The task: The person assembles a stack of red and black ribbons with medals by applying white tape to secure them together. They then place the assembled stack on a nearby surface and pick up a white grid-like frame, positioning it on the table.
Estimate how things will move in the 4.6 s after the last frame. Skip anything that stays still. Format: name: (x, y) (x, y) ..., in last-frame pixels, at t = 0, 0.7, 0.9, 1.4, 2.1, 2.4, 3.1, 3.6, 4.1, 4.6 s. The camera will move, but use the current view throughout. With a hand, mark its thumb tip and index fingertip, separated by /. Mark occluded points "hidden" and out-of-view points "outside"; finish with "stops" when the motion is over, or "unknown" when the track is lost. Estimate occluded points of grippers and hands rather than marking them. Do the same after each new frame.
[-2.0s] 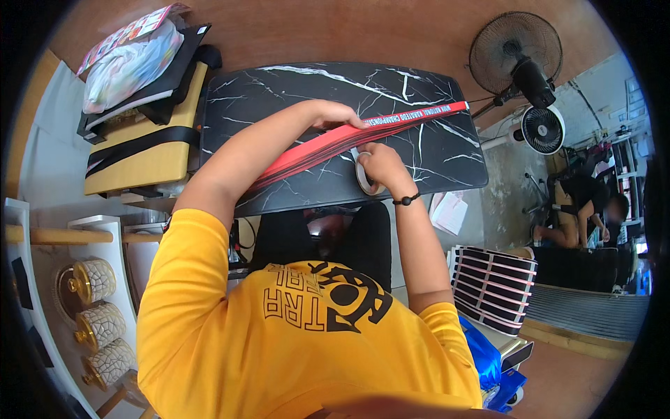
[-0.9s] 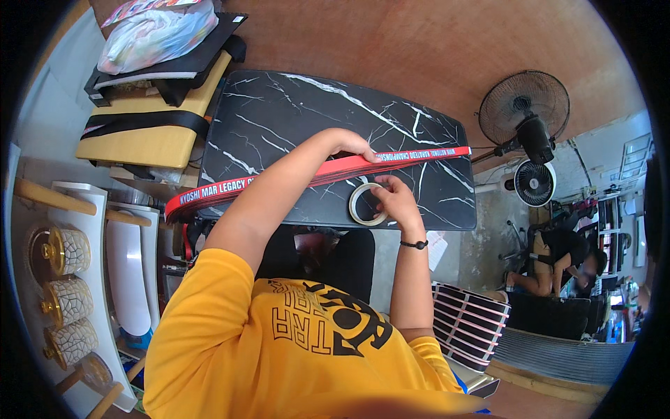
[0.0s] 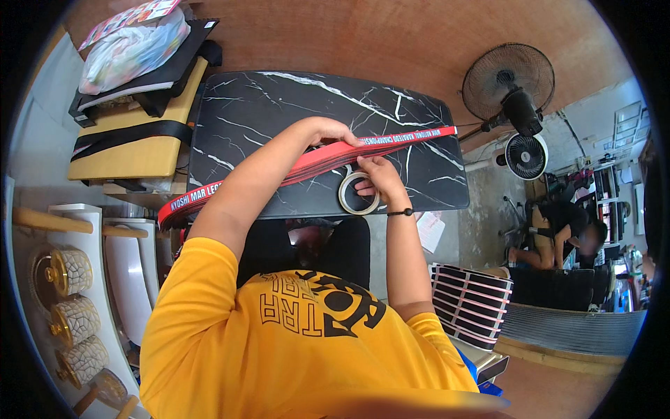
left hand: (362, 146)/(354, 151) (363, 149)/(357, 154) (363, 146)/(356, 155) (362, 143)/(355, 151) (367, 132)/(354, 152) (368, 130)/(357, 151) (371, 140)/(361, 150) stops
right hand: (358, 156)/(356, 163) (374, 141)/(370, 156) (363, 157)/(376, 168) (387, 139)/(373, 148) (381, 132)/(380, 136) (391, 128)/(390, 133) (400, 128)/(396, 136) (401, 130)/(398, 137) stops

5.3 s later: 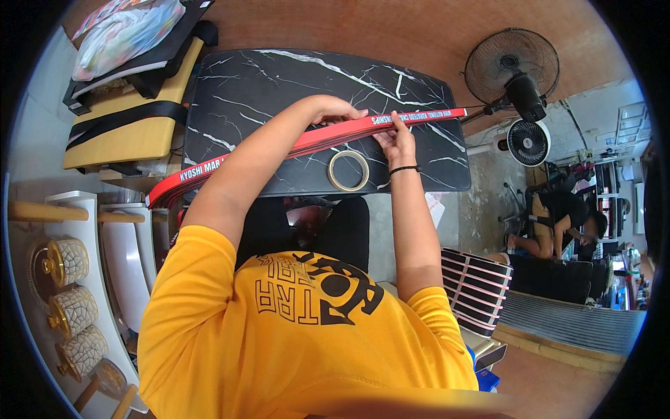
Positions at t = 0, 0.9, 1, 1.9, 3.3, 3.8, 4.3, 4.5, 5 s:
roll of white tape: (348, 171) (347, 171) (347, 170) (358, 168) hidden (361, 154) (372, 152) (374, 147) (374, 133)
left hand: (372, 115)/(357, 130) (367, 127)/(353, 128) (368, 128)/(354, 129) (370, 121)/(357, 129) (380, 115)/(364, 130) (372, 117)/(356, 123) (368, 118)/(361, 122) (367, 129)/(362, 127) (360, 137)/(363, 121)
right hand: (393, 112)/(389, 117) (358, 151)/(369, 153) (351, 160)/(365, 154) (358, 149)/(360, 145) (364, 145)/(368, 147) (365, 147)/(365, 147) (372, 142)/(380, 132) (375, 143)/(383, 129) (379, 127)/(386, 118)

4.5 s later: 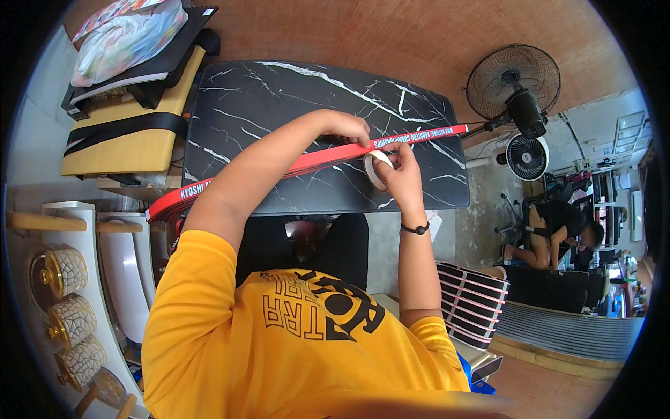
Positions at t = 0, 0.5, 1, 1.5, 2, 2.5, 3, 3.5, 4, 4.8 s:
roll of white tape: (378, 170) (380, 157) (371, 119) (368, 114) (364, 115) (362, 116) (365, 119) (374, 121) stops
left hand: (369, 147)/(364, 144) (363, 155)/(365, 138) (356, 155)/(365, 142) (368, 147)/(368, 132) (368, 121)/(360, 136) (358, 117)/(358, 132) (360, 117)/(358, 132) (366, 117)/(360, 128) (362, 119)/(353, 127) (364, 118)/(360, 127)
right hand: (378, 163)/(385, 149) (382, 148)/(390, 138) (376, 105)/(380, 93) (377, 103)/(375, 90) (372, 106)/(369, 92) (386, 121)/(389, 109) (364, 147)/(374, 136) stops

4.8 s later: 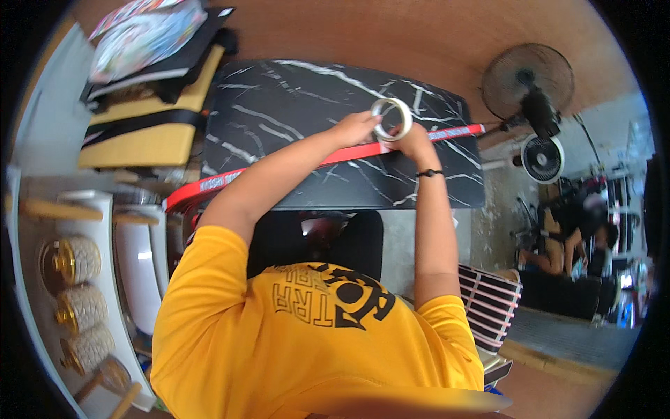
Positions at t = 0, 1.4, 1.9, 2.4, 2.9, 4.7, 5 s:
right hand: (383, 146)/(389, 137) (386, 146)/(392, 137) (384, 148)/(389, 137) (385, 147)/(392, 137) (384, 147)/(391, 136) (388, 158)/(380, 142) (390, 156)/(381, 141)

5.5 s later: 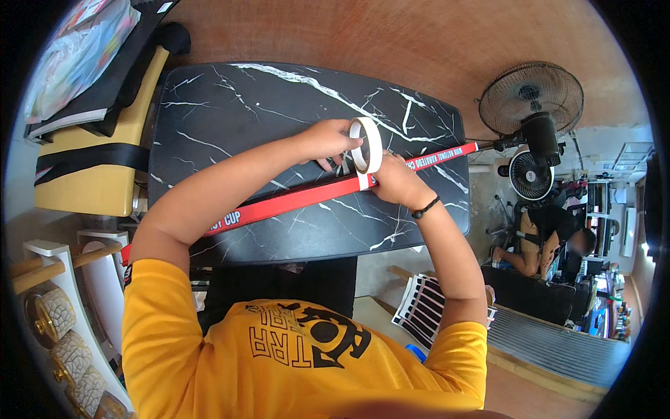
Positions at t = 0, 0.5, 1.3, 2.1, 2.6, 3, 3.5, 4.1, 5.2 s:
bundle of red and black ribbons: (304, 196) (308, 197) (309, 200) (321, 206) (321, 207) (321, 207) (344, 182) (350, 186) (313, 190)
roll of white tape: (365, 146) (366, 154) (384, 160) (393, 170) (393, 169) (392, 168) (394, 169) (391, 166) (388, 160)
left hand: (363, 143)/(358, 139) (355, 141)/(345, 139) (338, 165)/(347, 157) (349, 171)/(357, 165) (349, 172)/(357, 161) (343, 171)/(363, 156) (339, 181)/(356, 148) (338, 205)/(343, 167) (340, 197)/(326, 177)
right hand: (371, 185)/(359, 167) (375, 196)/(368, 151) (416, 183)/(399, 172) (428, 191)/(407, 187) (427, 190)/(406, 185) (427, 189)/(406, 182) (428, 189)/(409, 183) (426, 188)/(405, 181) (421, 174)/(403, 161)

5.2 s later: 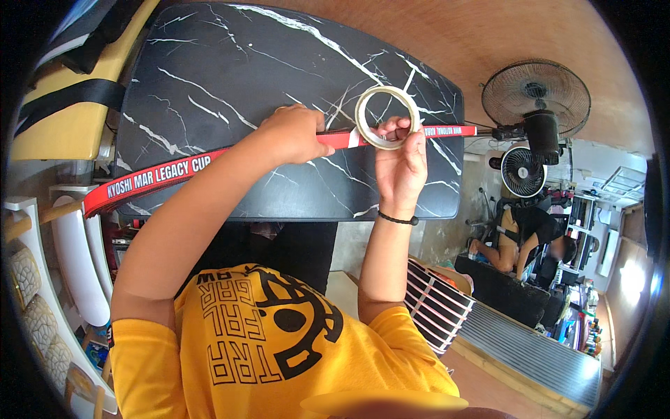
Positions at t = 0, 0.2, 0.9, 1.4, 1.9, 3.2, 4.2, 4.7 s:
bundle of red and black ribbons: (298, 144) (298, 142) (292, 139) (291, 143) (287, 161) (280, 159) stops
roll of white tape: (387, 117) (388, 121) (367, 97) (375, 105) (379, 169) (375, 144) (342, 97) (361, 97)
left hand: (327, 155)/(315, 131) (328, 153)/(314, 128) (329, 149)/(315, 122) (328, 156)/(319, 128) (322, 168)/(327, 142) (332, 168)/(337, 139) (331, 170)/(337, 140) (330, 171)/(344, 140)
right hand: (422, 137)/(404, 122) (421, 138)/(402, 122) (398, 93)/(374, 85) (411, 105)/(384, 94) (390, 188)/(384, 174) (389, 148)/(374, 139) (347, 111)/(345, 99) (357, 120)/(359, 97)

